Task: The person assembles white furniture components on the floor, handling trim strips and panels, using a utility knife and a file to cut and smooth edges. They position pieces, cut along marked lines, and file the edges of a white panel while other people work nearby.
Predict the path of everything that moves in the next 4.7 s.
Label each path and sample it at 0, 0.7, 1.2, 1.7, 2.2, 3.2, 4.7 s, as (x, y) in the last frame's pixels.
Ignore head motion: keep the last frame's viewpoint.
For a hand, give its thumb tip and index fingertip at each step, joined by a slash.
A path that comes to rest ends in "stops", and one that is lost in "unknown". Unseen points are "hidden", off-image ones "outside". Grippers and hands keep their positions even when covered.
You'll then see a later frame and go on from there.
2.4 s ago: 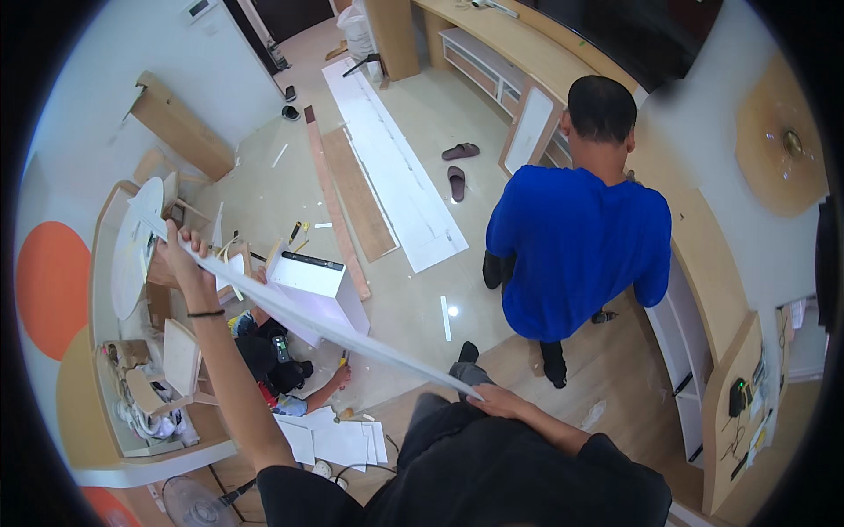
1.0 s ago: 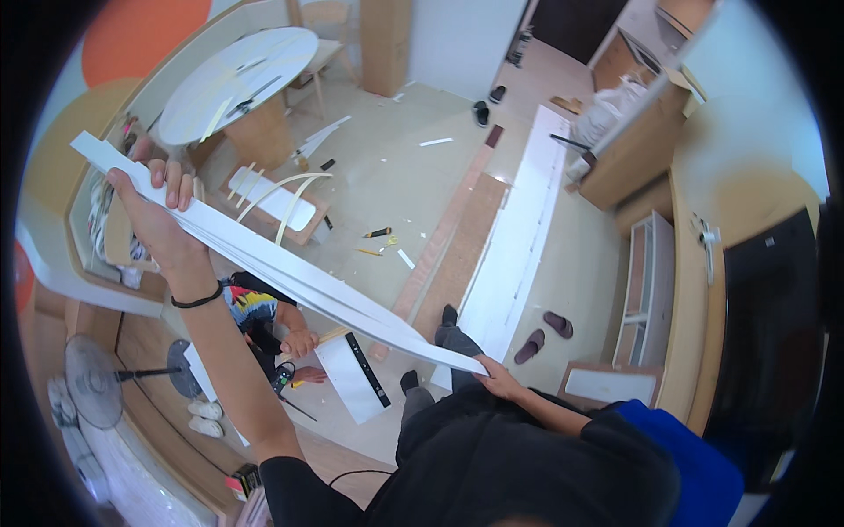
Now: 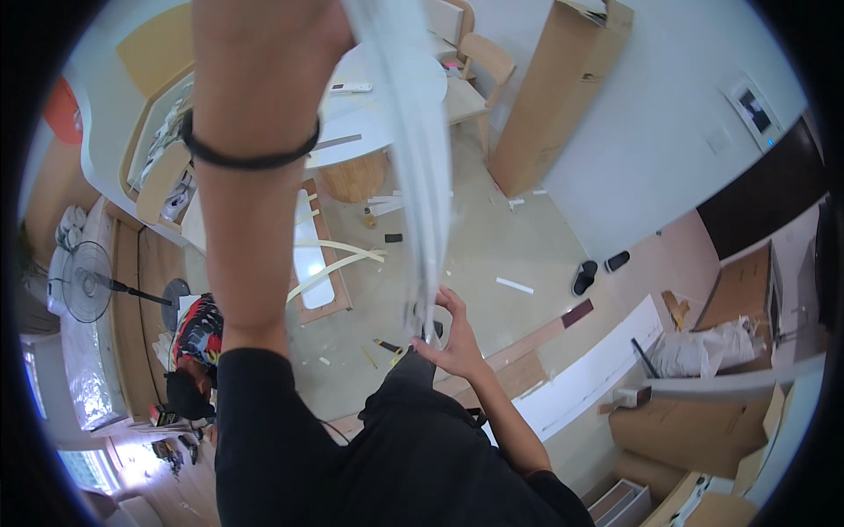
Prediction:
bundle of white trim strips: (415, 132) outside (342, 4) (359, 2) (319, 34) (388, 145) hidden
right hand: (416, 340)/(440, 295) (374, 89)/(379, 90) (358, 101)/(361, 100) (370, 115)/(372, 121) (390, 113)/(384, 105) (422, 72)/(407, 65) (424, 271)/(419, 273)

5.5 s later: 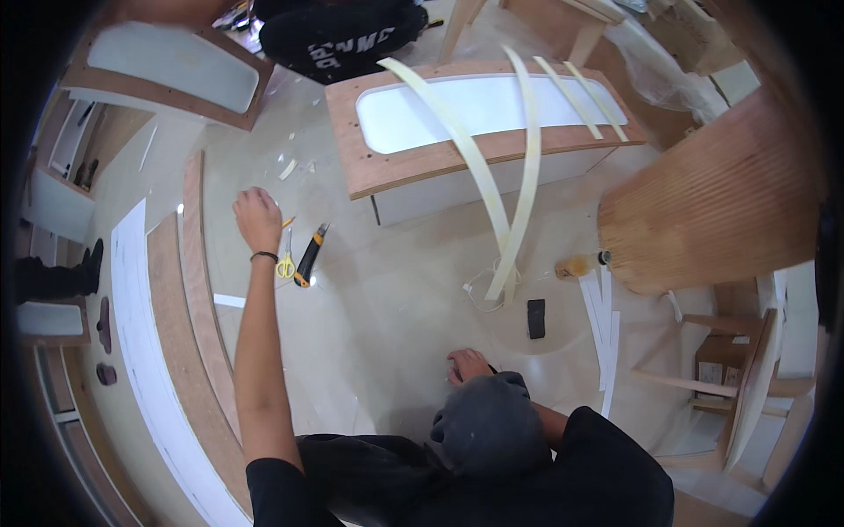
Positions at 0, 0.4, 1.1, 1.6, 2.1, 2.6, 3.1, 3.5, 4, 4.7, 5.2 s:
left hand: (266, 194)/(260, 195) (264, 158)/(258, 165) (255, 279)/(254, 275) (241, 342)/(240, 327) (265, 276)/(269, 259) (264, 285)/(253, 267) (287, 222)/(283, 197) (351, 202)/(341, 153) (348, 208)/(321, 154) (358, 166)/(347, 155) (313, 179)/(297, 178)
right hand: (453, 371)/(452, 359) (517, 240)/(531, 231) (438, 193)/(443, 178) (328, 269)/(327, 244) (456, 314)/(460, 296) (441, 294)/(442, 273) (422, 221)/(431, 204) (439, 362)/(434, 345) (442, 374)/(439, 357) stops

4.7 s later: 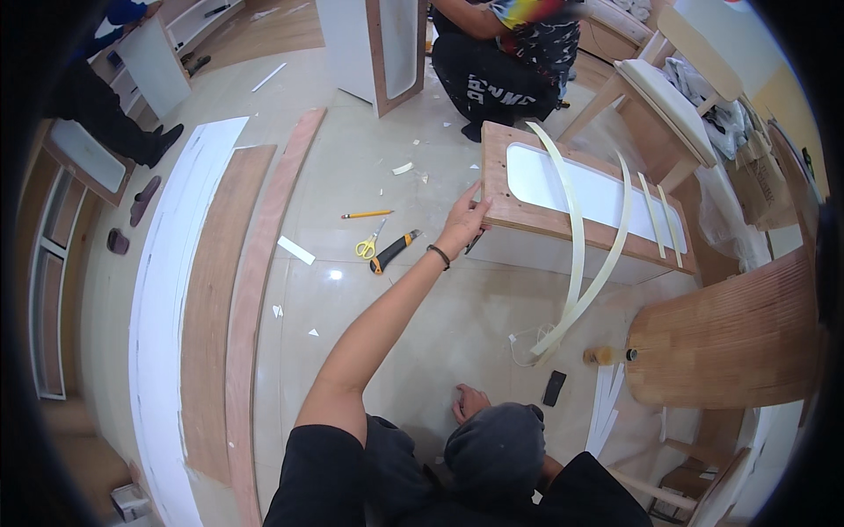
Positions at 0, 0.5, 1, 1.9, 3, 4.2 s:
white drawer with wood-framed front: (372, 50) (372, 50) (372, 50) (360, 43) (395, 61) (392, 107)
left hand: (489, 197)/(477, 184) (441, 188)/(420, 180) (399, 191)/(378, 184) (246, 68)/(271, 73) (335, 160)/(357, 161) (371, 227)/(387, 215)
right hand: (456, 403)/(460, 387) (456, 401)/(459, 388) (456, 400)/(461, 386) outside outside outside

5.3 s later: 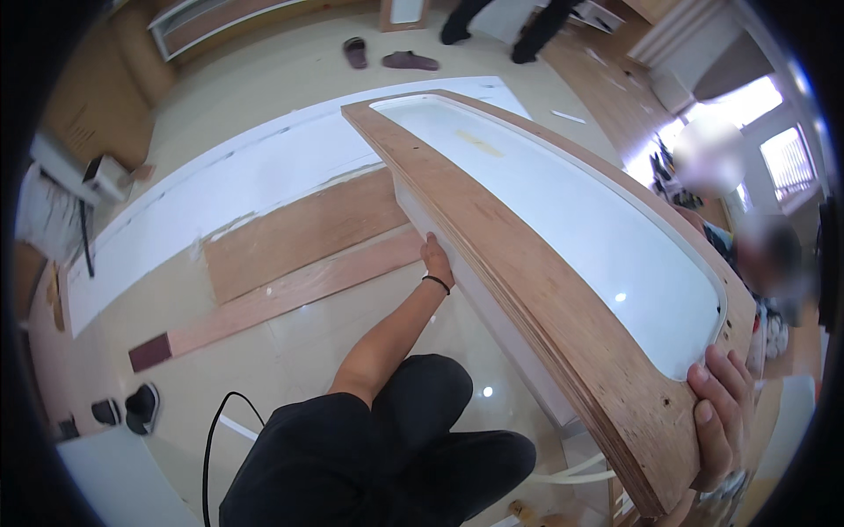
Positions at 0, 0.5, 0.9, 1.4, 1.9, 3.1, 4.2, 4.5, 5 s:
white drawer with wood-framed front: (541, 250) (487, 261) (485, 279) (481, 263) (386, 286) (478, 358) (396, 89) (459, 115) (367, 81)
left hand: (431, 234)/(440, 236) (397, 239)/(409, 236) (386, 239)/(398, 239) (342, 212)/(352, 211) (231, 149)/(247, 134) (560, 240)/(511, 231) unknown
right hand: (690, 431)/(710, 399) (610, 436)/(620, 425) (597, 410)/(602, 424) (552, 444)/(563, 445) (380, 514)/(397, 495) outside/(321, 510) (518, 308)/(557, 274) (421, 286)/(486, 249) (440, 285)/(495, 259)

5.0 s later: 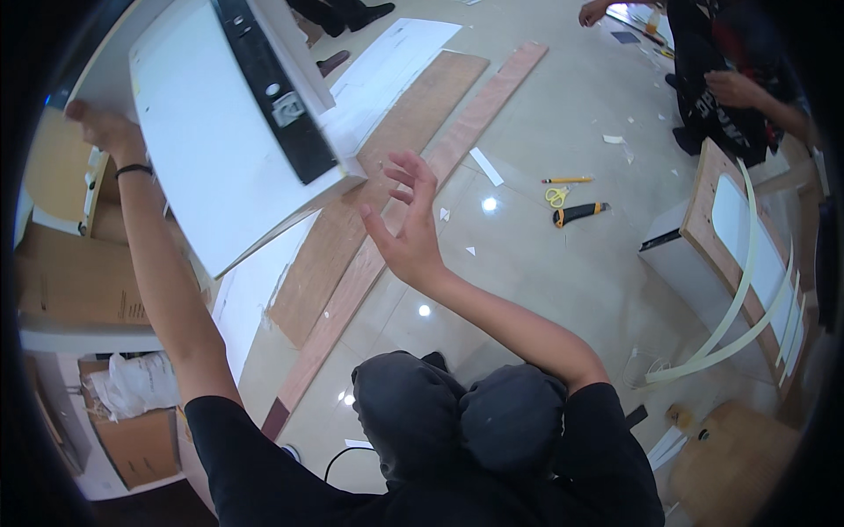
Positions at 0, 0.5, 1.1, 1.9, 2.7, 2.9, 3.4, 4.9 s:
white drawer with wood-framed front: (224, 132) (248, 108) (210, 119) (236, 114) (170, 216) (178, 204) (208, 178) (266, 184)
left hand: (72, 107)/(89, 94) (68, 142)/(95, 133) (94, 110)/(101, 105) (153, 152)/(155, 150) (143, 283)/(154, 278) (137, 259)/(142, 256) (157, 244)/(150, 257) (226, 66)/(196, 76)
right hand: (362, 215)/(406, 155) (295, 220)/(323, 152) (296, 47)/outside (350, 36)/(373, 7) (190, 86)/(189, 60) (204, 71)/(196, 54) (236, 75)/(239, 43) (526, 443)/(558, 426)

